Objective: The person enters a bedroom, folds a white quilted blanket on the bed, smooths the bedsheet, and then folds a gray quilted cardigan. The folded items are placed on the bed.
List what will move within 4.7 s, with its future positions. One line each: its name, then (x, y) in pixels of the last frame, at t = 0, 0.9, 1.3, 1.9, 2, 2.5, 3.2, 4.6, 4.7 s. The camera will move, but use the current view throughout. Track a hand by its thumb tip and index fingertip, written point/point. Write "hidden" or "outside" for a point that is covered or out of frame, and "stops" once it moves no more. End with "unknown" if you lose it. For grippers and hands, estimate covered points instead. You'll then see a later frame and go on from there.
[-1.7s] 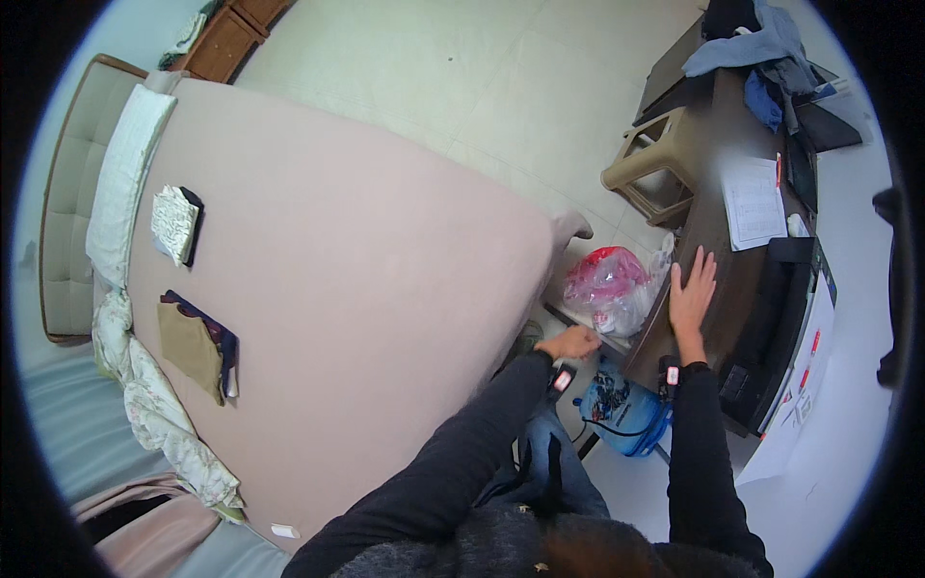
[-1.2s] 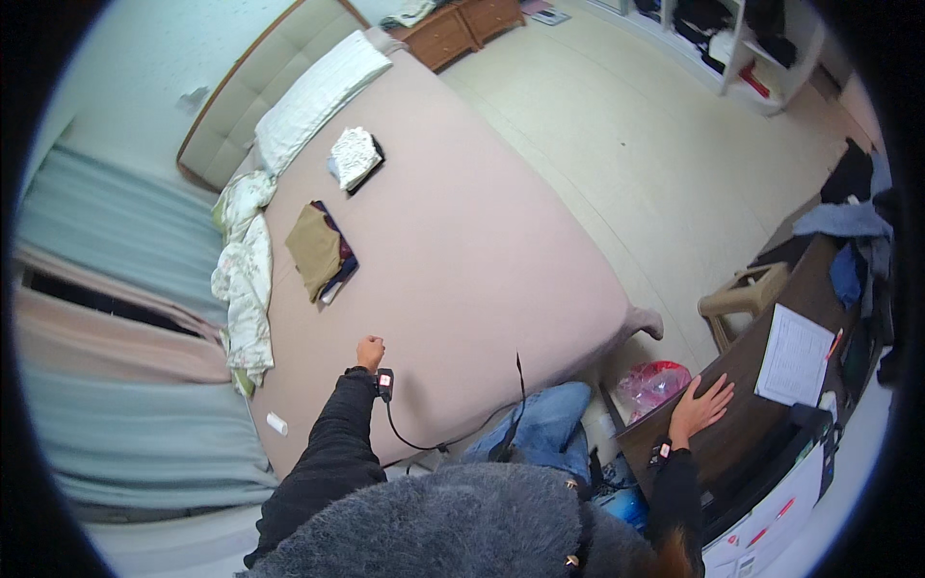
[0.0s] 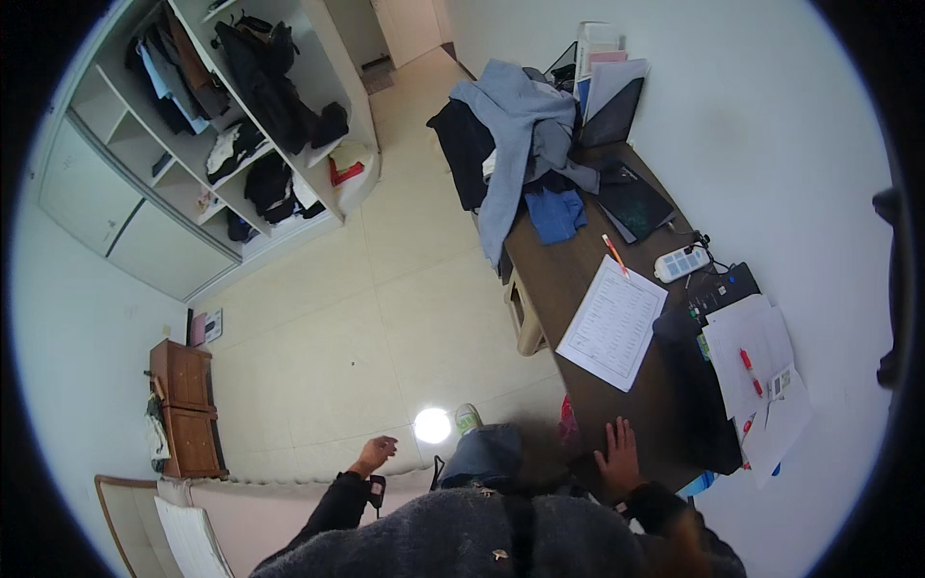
light blue knit sweater: (509, 118) (517, 107) (539, 120) (590, 43) (594, 20) outside (202, 317) (308, 555) (308, 553)
gray quilted cardigan with white lining: (556, 144) (543, 150) (549, 176) (586, 63) (592, 51) (424, 84) (183, 481) outside outside
left hand: (390, 445)/(394, 444) (375, 464)/(383, 468) (410, 485)/(417, 489) (401, 456)/(408, 457) (406, 460)/(412, 461) (368, 416)/(370, 414) (210, 473)/(198, 470) outside outside
right hand: (594, 456)/(610, 425) (509, 157)/(516, 123) (551, 153)/(568, 136) (620, 16)/(627, 14) outside outside (168, 351)/(173, 338) (295, 530)/(269, 519) (295, 529)/(272, 517)

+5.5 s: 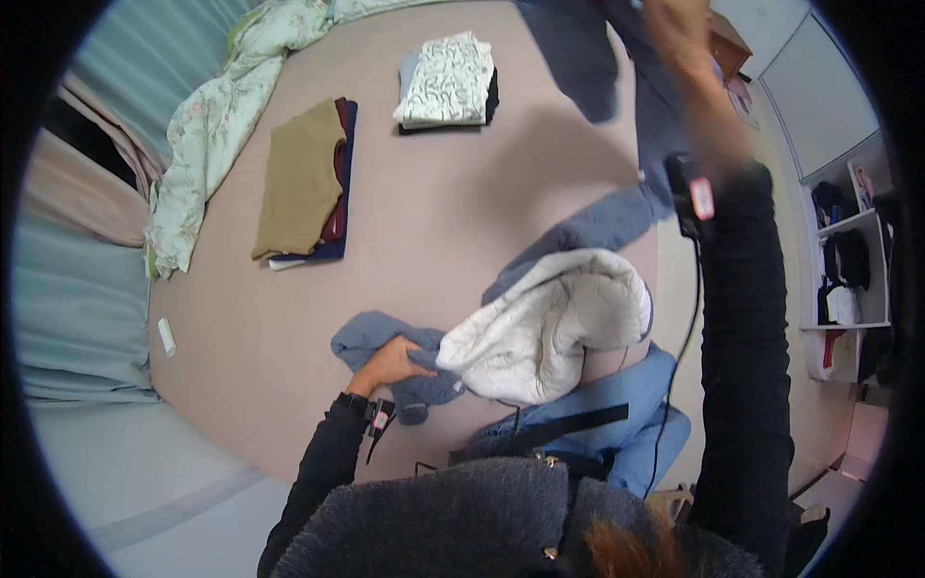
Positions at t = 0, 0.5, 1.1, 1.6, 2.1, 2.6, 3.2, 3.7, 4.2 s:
light blue knit sweater: (614, 58) (584, 131) stops
gray quilted cardigan with white lining: (520, 329) (501, 344) (554, 247) (567, 306) (484, 264) (487, 262) (486, 267) (495, 274) (494, 279)
left hand: (433, 375)/(429, 361) (408, 390)/(413, 359) (250, 212)/(231, 207) (218, 8)/outside (442, 311)/(447, 280) (579, 257)/(564, 237) (506, 321)/(497, 308) (497, 347)/(483, 321) (384, 344)/(379, 322)
right hand: outside (542, 297)/(533, 278) (813, 161)/(809, 123) unknown

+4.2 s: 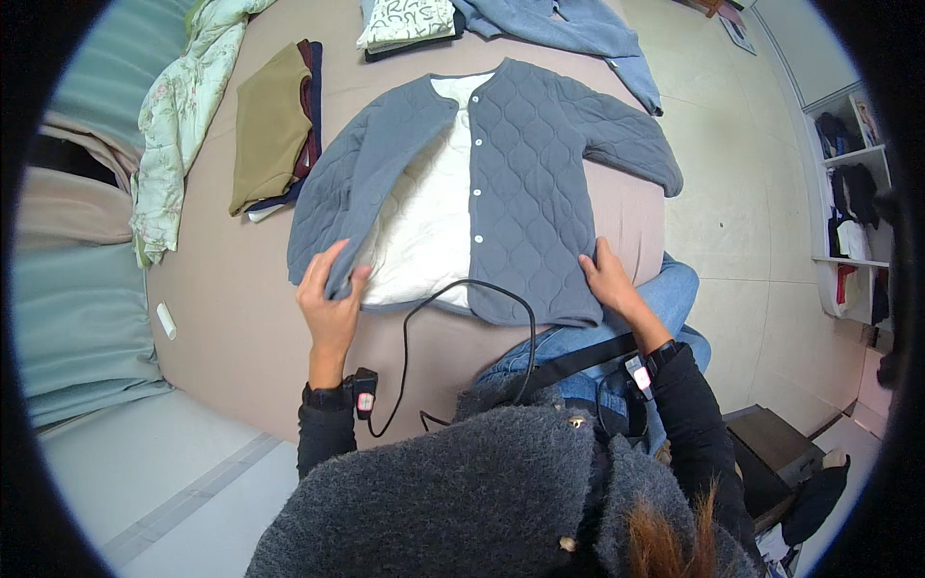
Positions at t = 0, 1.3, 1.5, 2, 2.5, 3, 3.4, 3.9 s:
left hand: (367, 273)/(357, 249) (461, 263)/(449, 253) (456, 260)/(449, 251) (471, 256)/(468, 249) (473, 254)/(474, 247) (481, 215)/(466, 214) (462, 193)/(459, 196) (395, 166)/(405, 176)
right hand: (581, 256)/(594, 247) (498, 261)/(482, 242) (489, 256)/(476, 247) (489, 259)/(482, 247) (488, 257)/(482, 246) (501, 219)/(497, 210) (488, 205)/(495, 202) (438, 283)/(445, 304)

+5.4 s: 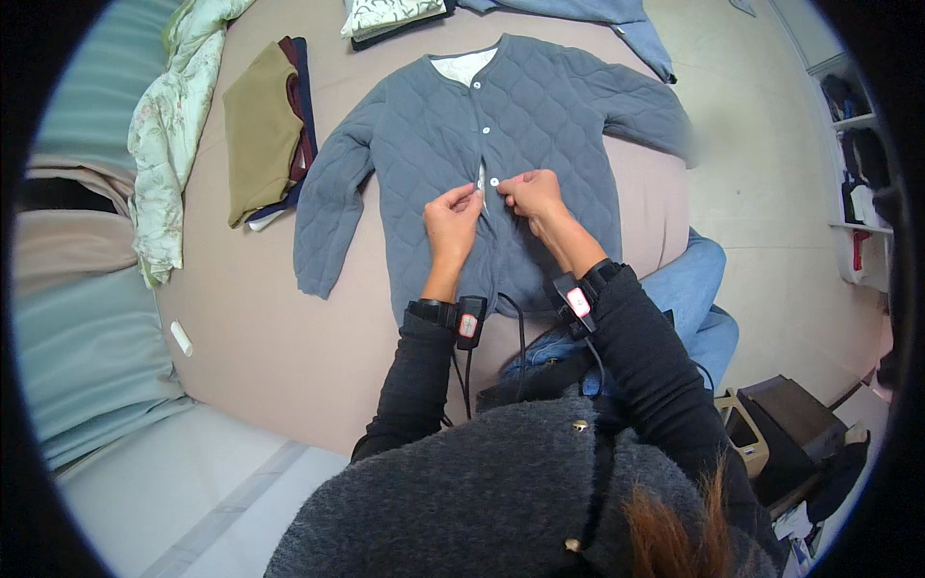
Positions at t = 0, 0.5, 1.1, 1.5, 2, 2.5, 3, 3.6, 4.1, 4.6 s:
left hand: (478, 192)/(471, 186) (479, 190)/(473, 184) (470, 193)/(463, 187) (483, 194)/(477, 186) (489, 192)/(484, 184) (481, 161)/(474, 155) (465, 144)/(458, 140) (467, 142)/(461, 136) (475, 141)/(471, 136) (478, 141)/(474, 135)
right hand: (501, 186)/(505, 188) (506, 183)/(506, 183) (492, 190)/(508, 177) (496, 188)/(507, 181) (500, 191)/(503, 182) (509, 165)/(500, 160) (488, 146)/(501, 134) (496, 140)/(503, 134) (485, 144)/(487, 135) (484, 148)/(486, 146)

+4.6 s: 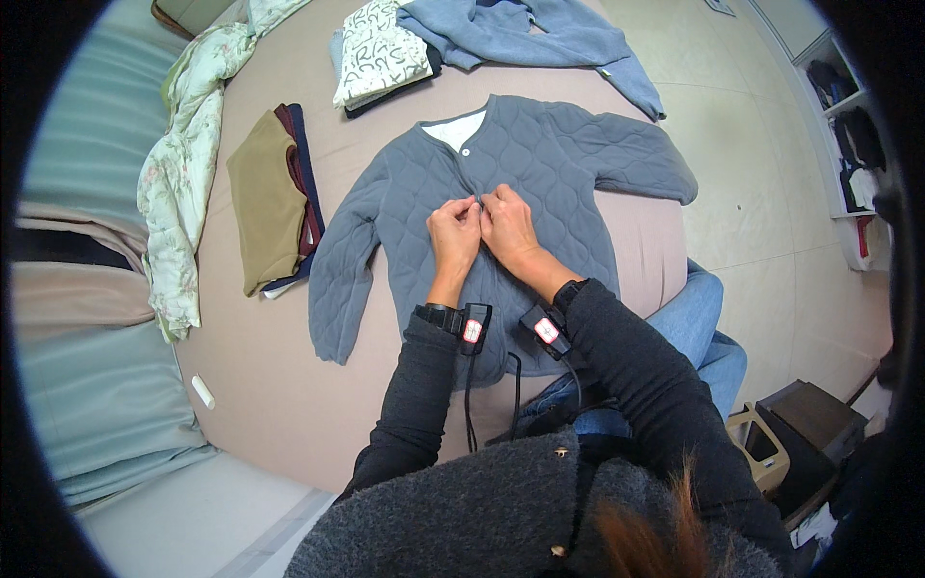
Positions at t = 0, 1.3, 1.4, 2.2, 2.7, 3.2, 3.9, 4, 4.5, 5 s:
left hand: (476, 204)/(472, 198) (465, 168)/(459, 161) (466, 169)/(461, 161) (454, 173)/(453, 161) (522, 230)/(508, 186) (530, 310)/(526, 272) (496, 285)/(466, 254) (449, 259)/(419, 249) (437, 215)/(418, 198) (470, 201)/(450, 170)
right hand: (482, 211)/(484, 208) (474, 160)/(479, 161) (475, 161)/(480, 164) (480, 151)/(484, 125) (540, 236)/(527, 196) (648, 173)/(636, 172) (567, 200)/(564, 150) (566, 194)/(587, 143) (600, 181)/(609, 155) (535, 165)/(532, 128)

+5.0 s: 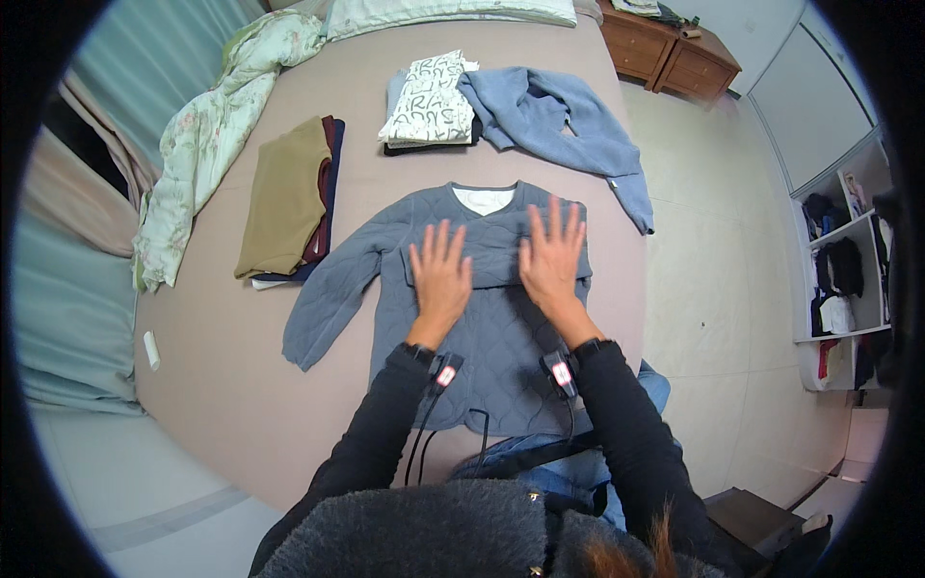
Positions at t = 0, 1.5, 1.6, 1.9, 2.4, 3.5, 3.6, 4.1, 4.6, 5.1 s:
left hand: (467, 264)/(460, 232) (276, 241)/(288, 236) (279, 234)/(292, 229) (452, 283)/(424, 236) (394, 235)/(424, 236) (440, 236)/(428, 201) (442, 243)/(430, 209) (442, 240)/(432, 208) (379, 209)/(398, 196) (375, 219)/(368, 220)
right hand: (532, 249)/(539, 216) (478, 284)/(481, 246) (465, 285)/(466, 247) (562, 230)/(514, 225) (495, 204)/(497, 192) (479, 257)/(477, 227) (479, 265)/(478, 232) (510, 270)/(516, 237) (489, 278)/(492, 246) (481, 292)/(488, 256)

